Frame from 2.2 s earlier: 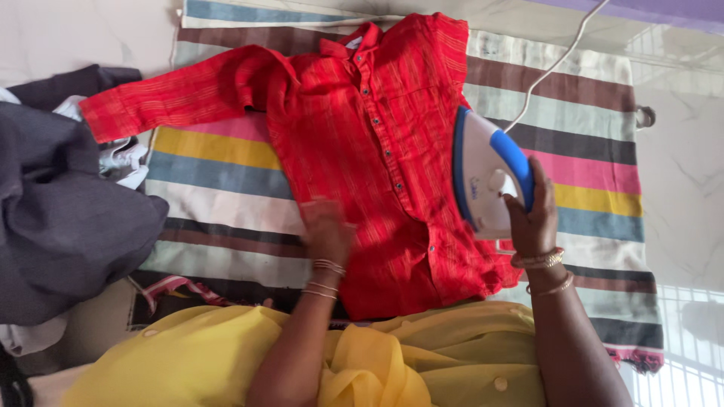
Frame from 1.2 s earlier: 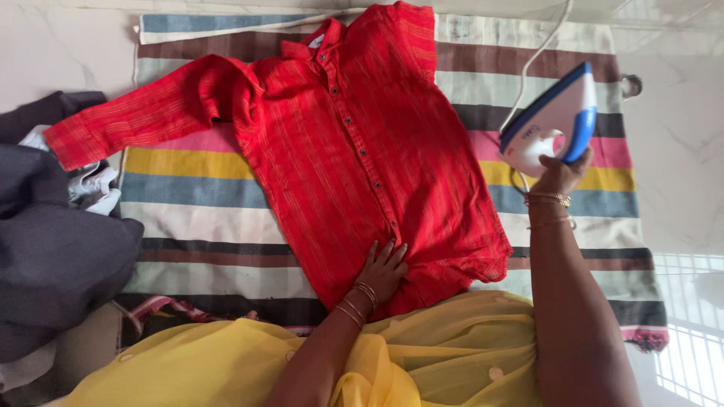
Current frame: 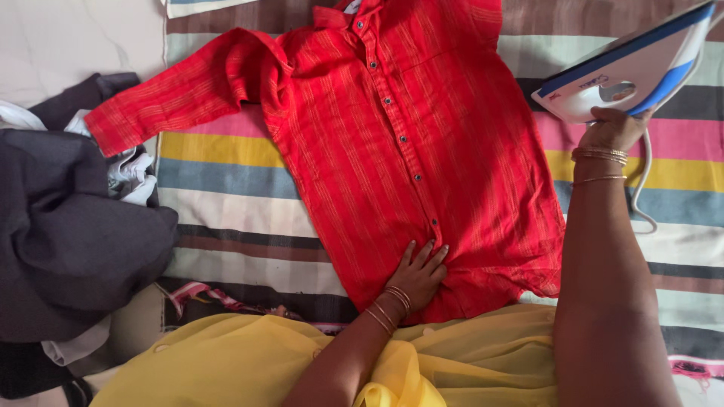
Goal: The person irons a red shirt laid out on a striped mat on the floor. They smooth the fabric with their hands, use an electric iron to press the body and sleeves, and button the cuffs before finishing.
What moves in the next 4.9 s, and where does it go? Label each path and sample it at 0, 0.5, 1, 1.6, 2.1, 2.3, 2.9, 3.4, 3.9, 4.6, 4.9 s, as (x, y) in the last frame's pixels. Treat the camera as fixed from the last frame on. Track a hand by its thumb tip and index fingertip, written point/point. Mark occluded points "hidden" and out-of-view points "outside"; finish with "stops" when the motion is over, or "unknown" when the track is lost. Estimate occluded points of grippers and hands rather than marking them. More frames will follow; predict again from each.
red striped shirt: (402, 147) (402, 147) (402, 147) (402, 147) (402, 147) (402, 147) (407, 145) (425, 158) stops
blue and white electric iron: (622, 74) (612, 89) (629, 90) stops
left hand: (437, 282)/(440, 269) (436, 283)/(445, 256) (413, 199)/(395, 171) (389, 167)/(369, 136) (345, 165)/(317, 145) (201, 138)/(168, 160) (172, 75)/(164, 82) (414, 226)/(414, 213) (330, 168)/(324, 139) (277, 149)/(271, 141) (328, 103)/(323, 65)
right hand: (603, 111)/(647, 82) (588, 123)/(629, 100) (447, 163)/(468, 135) (423, 166)/(434, 131) (413, 176)/(430, 137) (417, 175)/(442, 136) (429, 174)/(451, 135) (575, 163)/(530, 171) (510, 221)/(525, 187) (542, 232)/(546, 212) (547, 222)/(547, 207)

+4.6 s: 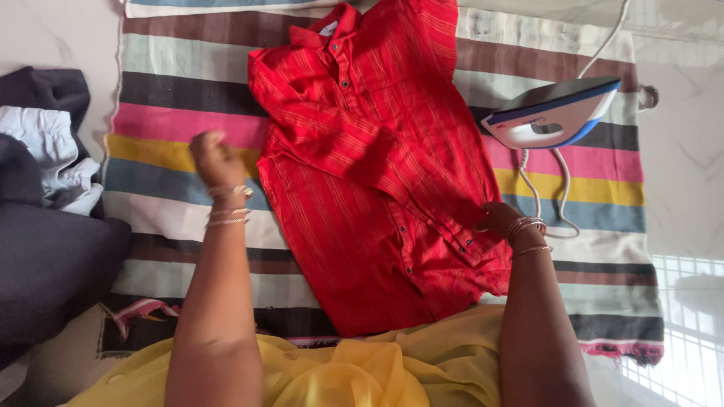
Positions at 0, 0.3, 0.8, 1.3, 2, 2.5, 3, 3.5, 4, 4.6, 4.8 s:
blue and white electric iron: (552, 115) (552, 115) (552, 115) (552, 115) (552, 115) (552, 115) (549, 104) (476, 178) (426, 190) (412, 192) (414, 168)
left hand: (230, 143)/(224, 133) (284, 102)/(280, 64) (261, 70)/(256, 69) (305, 150)/(281, 113) (336, 177)/(340, 167) (337, 179)/(317, 152) (364, 168)/(342, 134) (347, 205)/(330, 174) (344, 212)/(327, 182) stops
right hand: (475, 228)/(478, 212) (480, 219)/(479, 207) (504, 214)/(492, 209) (485, 220)/(492, 213) (483, 225)/(484, 219) (533, 167)/(568, 154) (551, 125)/(569, 118) (487, 179)/(501, 152) (429, 185)/(434, 164) (416, 185)/(418, 159) (416, 167)/(422, 143)

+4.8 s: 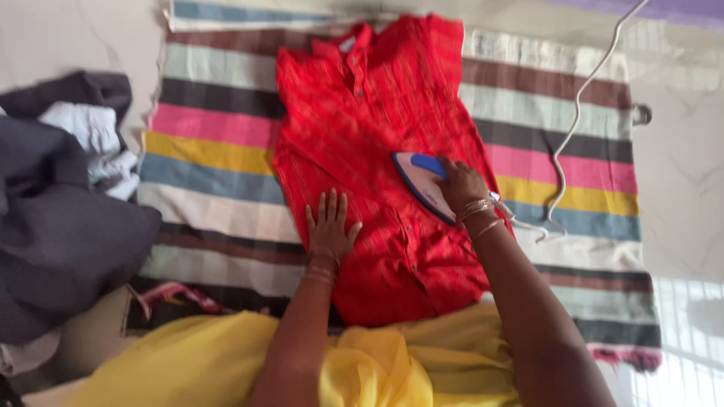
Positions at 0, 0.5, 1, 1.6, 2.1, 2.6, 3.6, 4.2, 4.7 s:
red striped shirt: (379, 170) (379, 170) (379, 170) (379, 170) (379, 170) (379, 170) (438, 256) (178, 353) (238, 199)
blue and white electric iron: (430, 185) (395, 182) (454, 190) (560, 122) (546, 139) stops
left hand: (360, 227)/(342, 197) (359, 226)/(336, 196) (357, 228)/(335, 198) (356, 230)/(333, 202) (355, 231)/(333, 203) (360, 230)/(338, 201) (332, 211)/(333, 191) (121, 183)/(116, 159) (313, 206)/(306, 172)
right hand: (432, 185)/(438, 161) (396, 173)/(398, 149) (460, 184)/(462, 160) (556, 149)/(580, 137) (532, 166)/(559, 148) (478, 193)/(493, 179) outside outside/(602, 392) (499, 237)/(530, 212)

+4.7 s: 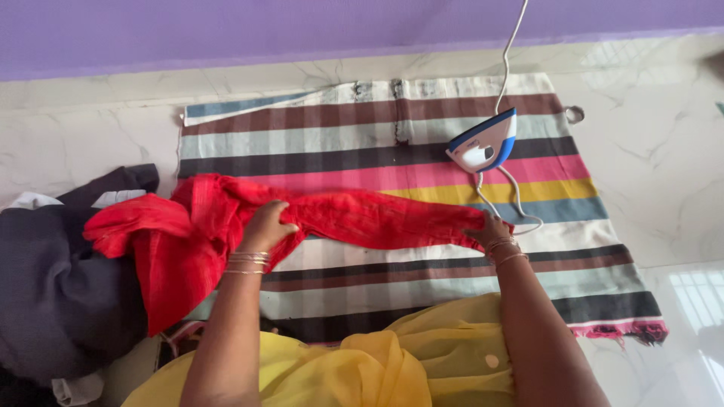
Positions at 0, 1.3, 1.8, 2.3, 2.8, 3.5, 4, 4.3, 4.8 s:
red striped shirt: (221, 226) (230, 216) stops
blue and white electric iron: (484, 144) (484, 144) (484, 144) (484, 144) (484, 144) (526, 115) (452, 205) (455, 211) (473, 205)
left hand: (291, 228)/(281, 201) (292, 198)/(283, 176) (284, 175)/(270, 160) (303, 209)/(278, 192) (324, 224)/(305, 203) (325, 226)/(307, 206) (327, 238)/(308, 216) stops
right hand: (463, 227)/(486, 201) (481, 223)/(487, 215) (492, 205)/(495, 190) (429, 219)/(450, 196) (480, 168)/(497, 155) (527, 148)/(542, 131) (460, 201)/(463, 177) (457, 208)/(459, 183) (475, 202)/(479, 178)

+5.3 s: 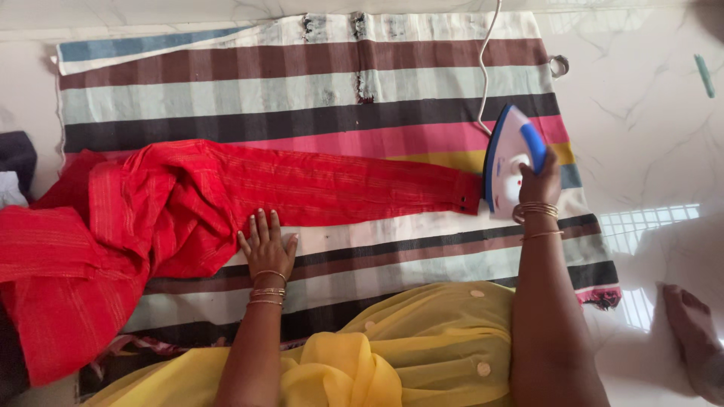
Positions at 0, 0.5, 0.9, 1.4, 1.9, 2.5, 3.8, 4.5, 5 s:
red striped shirt: (164, 220) (164, 220) (164, 220) (169, 231) (168, 237) (167, 243) (177, 237) (171, 225) (175, 224)
blue and white electric iron: (512, 161) (472, 110) (468, 113) (475, 114) stops
left hand: (294, 235)/(271, 211) (296, 238)/(271, 214) (296, 239)/(272, 216) (298, 239)/(273, 215) (323, 251)/(302, 234) (380, 246)/(381, 251) (398, 242)/(388, 198) (366, 211)/(365, 184) (384, 193)/(382, 190)
right hand: (520, 166)/(542, 147) (474, 138)/(492, 113) (465, 143)/(483, 119) (459, 206)/(465, 185) (457, 200)/(459, 195) (391, 249)/(390, 243) (441, 226)/(437, 230) (421, 194)/(435, 173) (408, 207)/(419, 187)

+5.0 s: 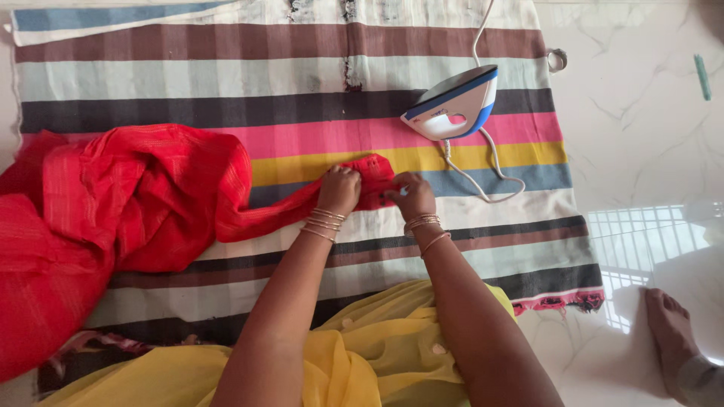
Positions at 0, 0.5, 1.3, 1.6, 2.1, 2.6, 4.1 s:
blue and white electric iron: (452, 106) (452, 106) (452, 106) (452, 106) (452, 106) (458, 97) (401, 178)
left hand: (362, 181)/(360, 178) (375, 192)/(363, 160) (383, 193)/(379, 180) (383, 210)/(379, 162) (385, 214)/(375, 154) (380, 199)/(370, 157) (374, 214)/(370, 184)
right hand: (385, 197)/(396, 176) (383, 211)/(389, 205) (386, 207)/(391, 213) (382, 219)/(388, 187) (464, 149)/(485, 143) (455, 121)/(473, 109) (400, 171)/(408, 148)

